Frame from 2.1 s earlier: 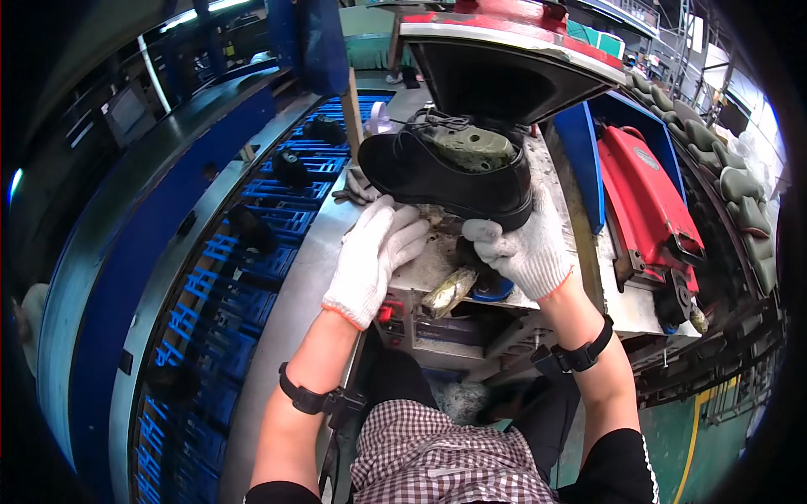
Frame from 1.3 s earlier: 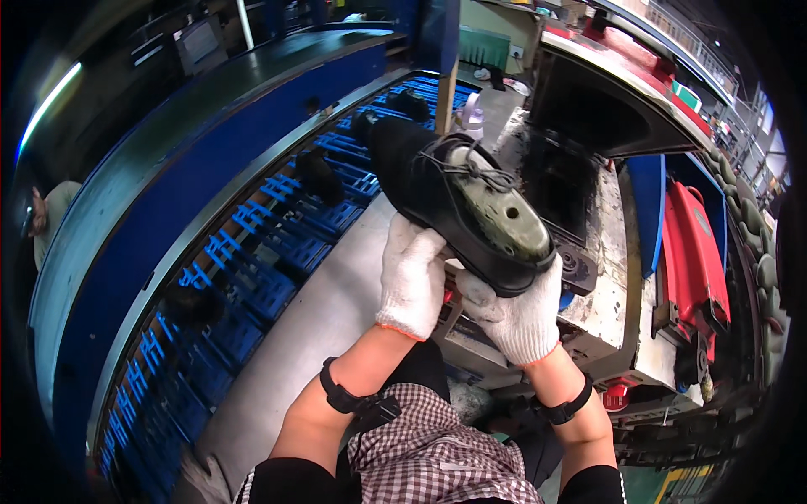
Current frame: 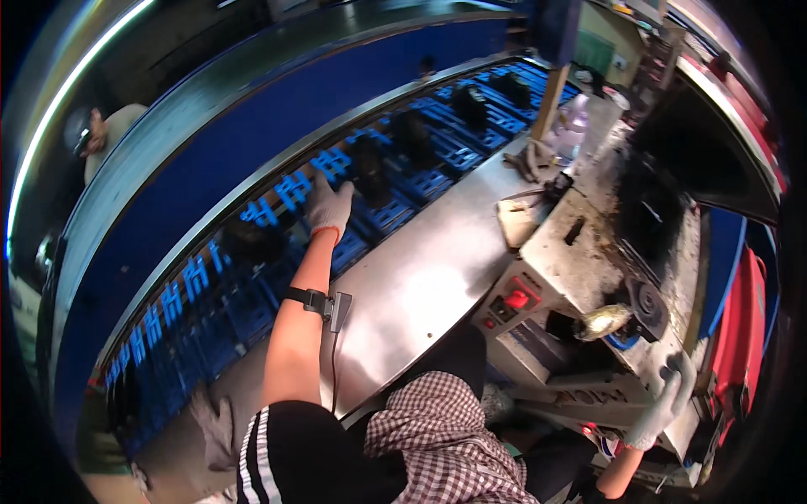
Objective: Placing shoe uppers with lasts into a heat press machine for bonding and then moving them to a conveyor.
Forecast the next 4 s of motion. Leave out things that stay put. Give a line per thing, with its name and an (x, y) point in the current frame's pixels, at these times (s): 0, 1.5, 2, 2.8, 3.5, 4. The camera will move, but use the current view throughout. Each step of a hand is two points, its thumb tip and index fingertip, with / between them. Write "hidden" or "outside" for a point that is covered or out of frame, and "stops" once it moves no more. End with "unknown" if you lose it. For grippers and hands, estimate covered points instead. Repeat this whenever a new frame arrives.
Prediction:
black leather shoe on a last: (250, 239) (644, 209) (655, 207) hidden hidden hidden
red press lid with black handle: (719, 132) (719, 132) (719, 132) (682, 217) (666, 221) (669, 222)
cam latch with taped lever: (610, 320) (610, 320) (610, 320) (610, 320) (634, 345) (650, 349)
left hand: (350, 183)/(320, 171) (645, 178)/(618, 118) unknown
right hand: (679, 374)/(683, 354) (669, 215)/(685, 194) (630, 225)/(649, 203) (580, 353)/(572, 335) (646, 362)/(620, 336) unknown

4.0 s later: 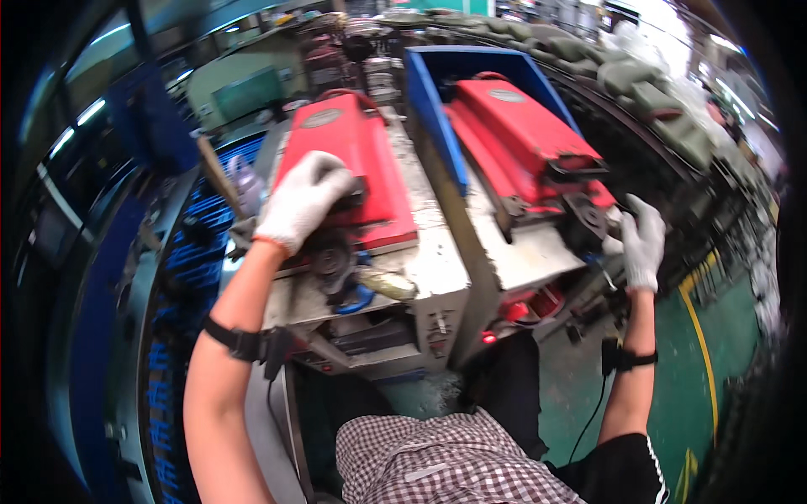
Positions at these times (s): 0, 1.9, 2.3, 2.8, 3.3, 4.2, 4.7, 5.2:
black leather shoe on a last: hidden (553, 175) (410, 256) (305, 359) (320, 380) (336, 371) (305, 388) (220, 379)
red press lid with black handle: (523, 136) (560, 42) (516, 61) stops
left hand: (348, 176)/(342, 171) (543, 53)/outside (326, 243)/(359, 225) (250, 354)/(285, 333) (271, 382)/(298, 365) (322, 393)/(297, 374) (281, 419)/(288, 388) (212, 387)/(215, 381)
right hand: (630, 213)/(633, 198) (603, 174)/(575, 161) (517, 285)/(468, 253) (358, 378)/(334, 346) (357, 378)/(343, 377) (364, 369)/(330, 401) (338, 371)/(314, 400) (360, 352)/(340, 334)

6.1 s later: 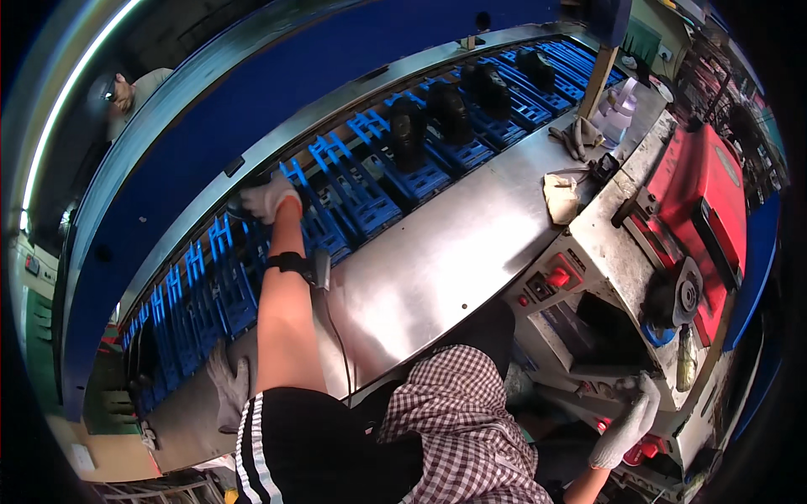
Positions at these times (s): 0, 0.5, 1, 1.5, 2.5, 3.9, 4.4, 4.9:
black leather shoe on a last: (252, 204) (285, 211) (468, 255) (718, 371) (739, 362) hidden hidden hidden
red press lid with black handle: hidden hidden hidden hidden hidden (762, 360) (751, 381) (751, 381)
left hand: (277, 166)/(243, 188) (263, 189)/(282, 189) (369, 256)/(412, 224) (717, 407)/(737, 293) unknown
right hand: (642, 394)/(638, 378) (634, 389)/(626, 374) (585, 398)/(588, 367) (695, 463)/(725, 407) (730, 384)/(745, 359) unknown

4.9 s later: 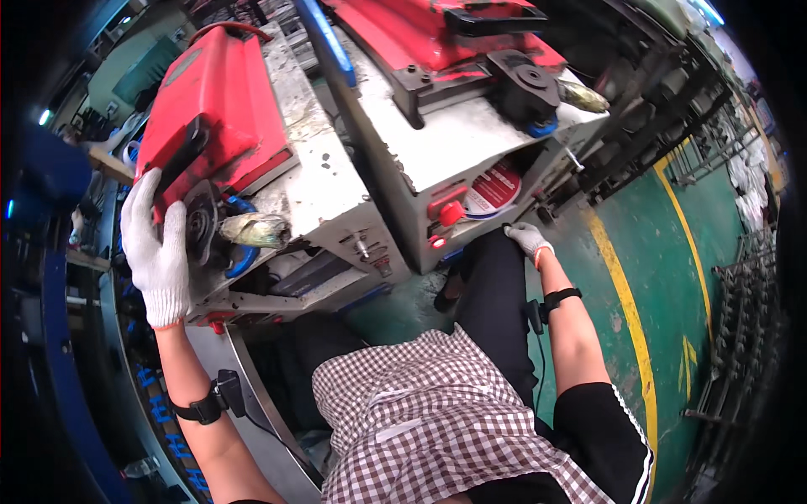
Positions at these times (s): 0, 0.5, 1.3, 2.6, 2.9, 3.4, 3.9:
left hand: (173, 197)/(157, 163) (193, 160)/(187, 135) (224, 145)/(216, 163) unknown
right hand: (508, 227)/(512, 229) (516, 211)/(523, 212) (275, 232)/(248, 209) (246, 226)/(235, 193) unknown

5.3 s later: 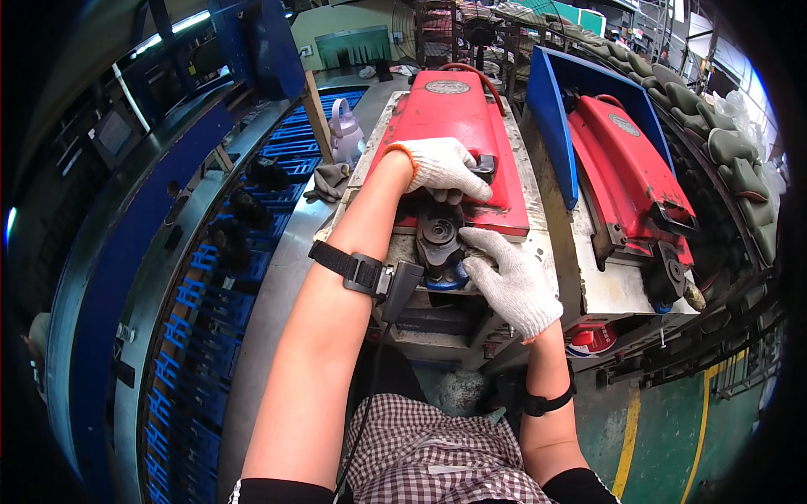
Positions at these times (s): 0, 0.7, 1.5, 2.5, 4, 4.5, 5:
black leather shoe on a last: hidden hidden hidden hidden (342, 188) (302, 260) (247, 280)
red press lid with black handle: (448, 142) (448, 142) (448, 142) (449, 135) (435, 35) stops
cam latch with taped lever: (469, 251) (469, 251) (472, 250) (401, 280) hidden hidden (399, 280)
right hand: (467, 263)/(468, 235) (468, 264)/(468, 235) (469, 261)/(472, 234) (424, 284)/(414, 254) (428, 173)/(366, 189) (319, 287)/(321, 237) (508, 233)/(503, 199)

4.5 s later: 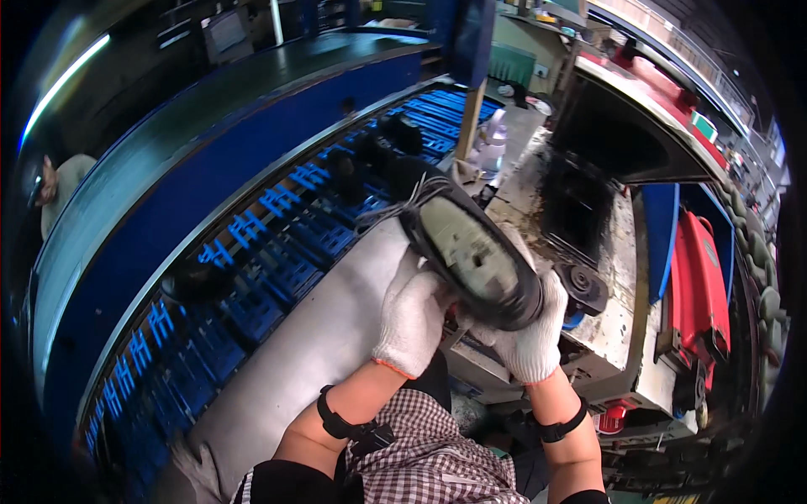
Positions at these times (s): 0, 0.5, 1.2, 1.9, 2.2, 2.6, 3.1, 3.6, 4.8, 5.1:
black leather shoe on a last: (464, 246) (350, 230) (313, 200) (313, 200) hidden hidden hidden hidden hidden hidden
black leather shoe on a last: (195, 280) (195, 280) (195, 280) (235, 279) (395, 232) (574, 204) (592, 193) (599, 193) hidden hidden
red press lid with black handle: (643, 120) (643, 120) (643, 120) (643, 120) (643, 120) (643, 120) (643, 120) (654, 132) (599, 207) (599, 206)
cam latch with taped lever: hidden (544, 304) (544, 304) (544, 304) (544, 304) (544, 304) (544, 304) (544, 304) (548, 303) (592, 326)
left hand: (422, 264)/(437, 237) (346, 220)/(351, 220) (243, 221)/(211, 222) (204, 293)/(216, 279) (340, 258)/(380, 225) (533, 184)/(515, 153) (625, 125)/(597, 42) (683, 96)/(668, 76) (615, 262)/(591, 255) (614, 262)/(591, 251)
right hand: (516, 285)/(500, 235) (624, 302)/(631, 275) (613, 323)/(619, 302) (612, 317)/(617, 298) (555, 311)/(562, 259) (598, 211)/(595, 189) (557, 214)/(567, 188) (557, 220)/(570, 192) (538, 312)/(511, 288) (610, 339)/(580, 321)

